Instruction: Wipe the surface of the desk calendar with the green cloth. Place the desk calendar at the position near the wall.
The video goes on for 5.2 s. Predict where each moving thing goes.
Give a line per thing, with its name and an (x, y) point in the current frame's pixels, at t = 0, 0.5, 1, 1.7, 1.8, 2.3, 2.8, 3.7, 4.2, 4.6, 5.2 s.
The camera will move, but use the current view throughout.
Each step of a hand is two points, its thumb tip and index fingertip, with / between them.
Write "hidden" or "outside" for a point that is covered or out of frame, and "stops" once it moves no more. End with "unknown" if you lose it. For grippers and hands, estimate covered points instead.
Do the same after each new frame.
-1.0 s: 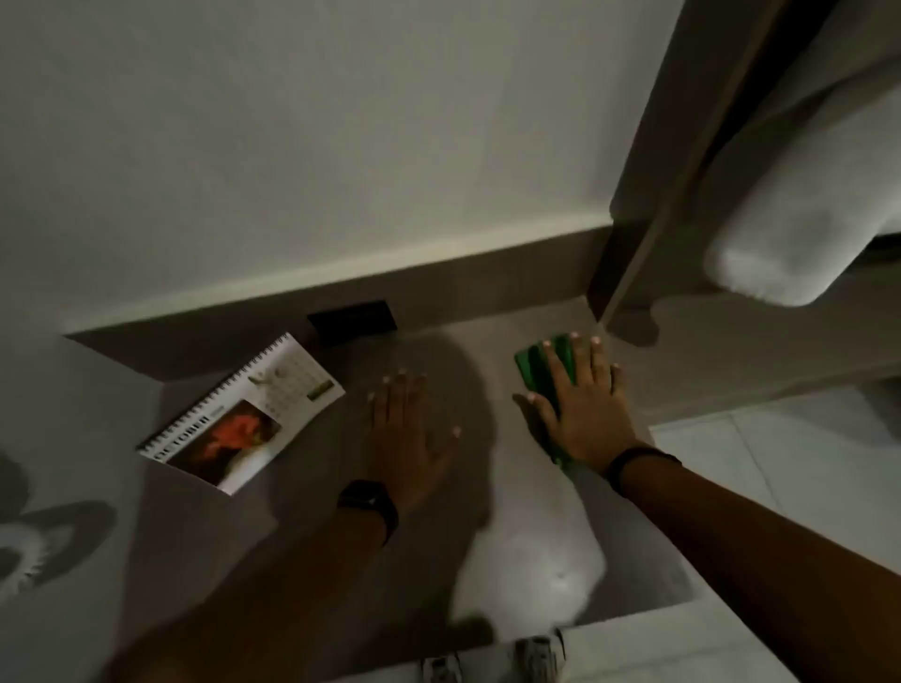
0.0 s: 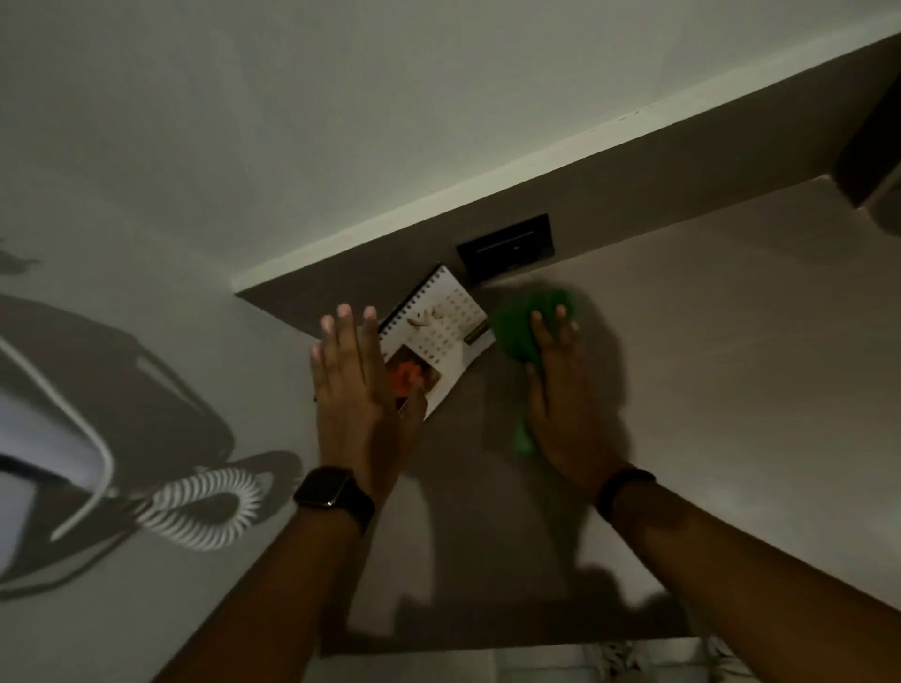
green cloth: (535, 355) (465, 334) (442, 351) (452, 344) (439, 362) (460, 355) (454, 337) (833, 295) (829, 288) (818, 309) (818, 309)
spiral-bound desk calendar: (420, 349) (416, 353) (419, 355) (419, 351) (419, 353) (418, 350) (415, 347) (404, 363) (404, 363) (407, 356) (424, 328)
left hand: (420, 375)/(360, 309) (402, 394)/(369, 319) (402, 393)/(365, 319) (400, 391)/(364, 320) (399, 392)/(363, 321) (401, 391)/(363, 321) (396, 388)/(361, 320) (708, 347)/(652, 301) (680, 352)/(611, 309) (411, 424)/(356, 452) (357, 370)/(362, 354)
right hand: (531, 366)/(541, 315) (435, 368)/(447, 300) (417, 384)/(418, 317) (433, 376)/(427, 308) (431, 396)/(416, 332) (425, 374)/(461, 313) (417, 364)/(443, 295) (785, 302)/(802, 249) (737, 306)/(779, 245) (497, 337)/(466, 307) (496, 363)/(494, 296)

